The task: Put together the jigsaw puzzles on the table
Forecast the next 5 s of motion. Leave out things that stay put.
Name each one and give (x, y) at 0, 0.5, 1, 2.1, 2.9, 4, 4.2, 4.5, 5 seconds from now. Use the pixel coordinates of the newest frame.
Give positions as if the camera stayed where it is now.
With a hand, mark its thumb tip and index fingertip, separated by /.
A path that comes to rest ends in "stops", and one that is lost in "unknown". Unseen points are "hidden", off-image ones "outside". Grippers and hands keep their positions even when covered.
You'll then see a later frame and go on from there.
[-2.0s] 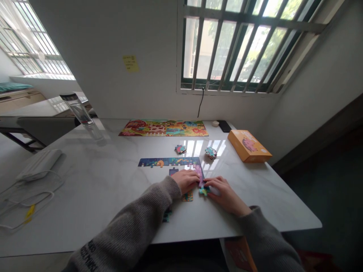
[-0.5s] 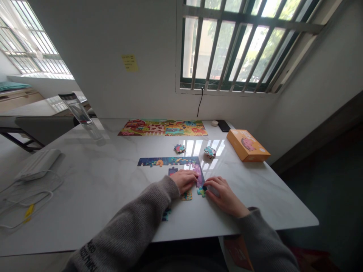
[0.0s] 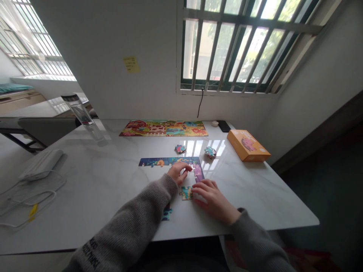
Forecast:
yellow and teal corner puzzle piece: (188, 193) (187, 194) (204, 204) stops
red and teal puzzle piece: (180, 148) (180, 148) (180, 148) (180, 148) (179, 148) (179, 160) (179, 162) (184, 170) (186, 176)
left hand: (187, 171)/(192, 172) (187, 173)/(192, 174) (191, 187)/(200, 192) (188, 179)/(194, 180) (167, 161)/(171, 161) (177, 160)/(174, 158) (180, 163)/(176, 162) (175, 157)/(173, 158) (176, 169)/(178, 168)
right hand: (196, 198)/(191, 193) (190, 202)/(190, 189) (208, 208)/(207, 198) (213, 198)/(207, 190) (184, 152)/(179, 149) (180, 166)/(174, 153) (180, 168)/(176, 156) (185, 175)/(182, 171) (188, 181)/(185, 177)

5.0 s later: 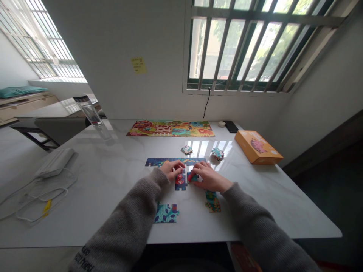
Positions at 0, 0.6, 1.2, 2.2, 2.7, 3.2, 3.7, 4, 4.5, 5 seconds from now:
white and teal puzzle piece: (187, 150) (187, 150) (186, 150) (183, 163) (188, 168) (189, 185) (200, 202) (200, 205) stops
left hand: (183, 170)/(184, 169) (179, 171)/(182, 172) (179, 171)/(182, 171) (182, 163)/(180, 158) (185, 174)/(187, 163) (187, 194)/(186, 180) (198, 212)/(197, 198) (198, 214)/(197, 200) (201, 212)/(197, 199) (193, 205)/(194, 193)
right hand: (195, 183)/(192, 179) (191, 182)/(187, 180) (185, 151)/(188, 147) (190, 171)/(184, 155) (194, 175)/(188, 159) (206, 185)/(201, 172) (215, 208)/(207, 207) (213, 209)/(203, 205) stops

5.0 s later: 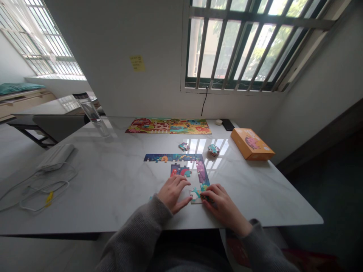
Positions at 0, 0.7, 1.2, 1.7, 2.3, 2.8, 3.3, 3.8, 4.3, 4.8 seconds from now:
white, purple and teal puzzle piece: (184, 147) (184, 147) (184, 147) (183, 146) (183, 145) (181, 172) (176, 178) (179, 180) (182, 195) (185, 197)
left hand: (189, 196)/(190, 185) (163, 205)/(171, 192) (167, 199)/(172, 185) (163, 192)/(167, 185) (163, 192)/(168, 186) (164, 192)/(168, 186) (172, 184)/(175, 173) (179, 187)/(177, 181) (185, 205)/(183, 196) (184, 206)/(187, 197)
right hand: (205, 200)/(200, 196) (205, 199)/(200, 196) (206, 192)/(199, 187) (184, 148)/(184, 145) (184, 146)/(184, 142) (184, 176)/(181, 167) (182, 183)/(177, 169) (184, 181)/(181, 165) (192, 171)/(186, 167) (197, 197)/(191, 199)

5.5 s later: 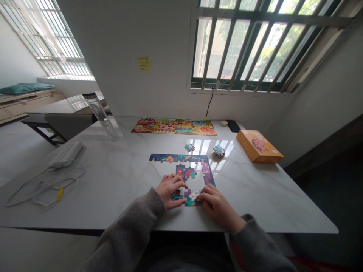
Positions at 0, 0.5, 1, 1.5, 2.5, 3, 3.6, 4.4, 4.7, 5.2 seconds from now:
green and purple puzzle piece: (190, 147) (190, 147) (190, 147) (190, 147) (189, 146) (181, 163) (180, 175) (179, 196) stops
teal leaf-patterned puzzle section: (176, 196) (172, 199) (170, 199) (162, 198) (164, 200) stops
left hand: (185, 202)/(188, 190) (173, 203)/(177, 189) (170, 203)/(174, 191) (163, 201)/(168, 185) (162, 198)/(167, 185) (168, 177)/(171, 165) (178, 180)/(180, 168) (179, 205)/(178, 196) stops
right hand: (205, 200)/(197, 203) (203, 199)/(195, 201) (202, 199)/(196, 201) (201, 195)/(195, 197) (190, 146)/(193, 144) (184, 160)/(185, 161) (190, 163)/(187, 162) (194, 167)/(189, 166) (193, 180)/(187, 182) (196, 201)/(186, 202)

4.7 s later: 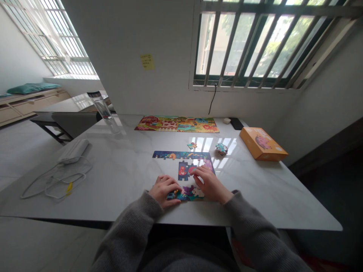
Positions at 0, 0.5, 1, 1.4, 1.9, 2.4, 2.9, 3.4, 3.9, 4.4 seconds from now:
teal leaf-patterned puzzle section: (170, 196) (170, 196) (167, 194) (162, 194) (159, 191) (163, 192) (162, 194) (157, 194) stops
left hand: (181, 201)/(181, 192) (179, 201)/(182, 192) (169, 199)/(175, 187) (162, 197)/(170, 189) (179, 199)/(183, 193) (168, 192)/(172, 185) (166, 197)/(168, 186) (159, 189)/(161, 181) stops
right hand: (195, 176)/(190, 178) (198, 197)/(189, 197) (198, 197)/(189, 198) (198, 197)/(189, 197) (198, 196)/(191, 196) (197, 197)/(190, 197) (196, 196)/(190, 197) (199, 189)/(189, 183) (192, 147)/(193, 145) (189, 148)/(192, 141)

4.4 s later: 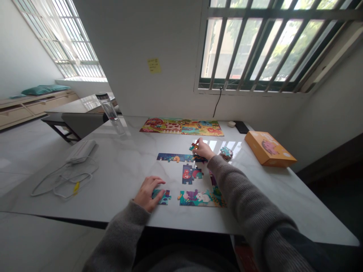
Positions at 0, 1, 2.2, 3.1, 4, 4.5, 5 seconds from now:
teal and orange puzzle piece: (195, 147) (176, 196) stops
teal leaf-patterned puzzle section: (162, 197) (162, 197) (149, 192) (151, 193) (158, 193) (161, 198) (162, 198)
left hand: (162, 189)/(165, 184) (167, 203)/(170, 190) (169, 201)/(178, 194) (148, 199)/(159, 187) (158, 199)/(162, 189) (162, 203)/(166, 192) (162, 203)/(171, 194)
right hand: (193, 151)/(197, 144) (182, 193)/(180, 192) (192, 209)/(185, 203) stops

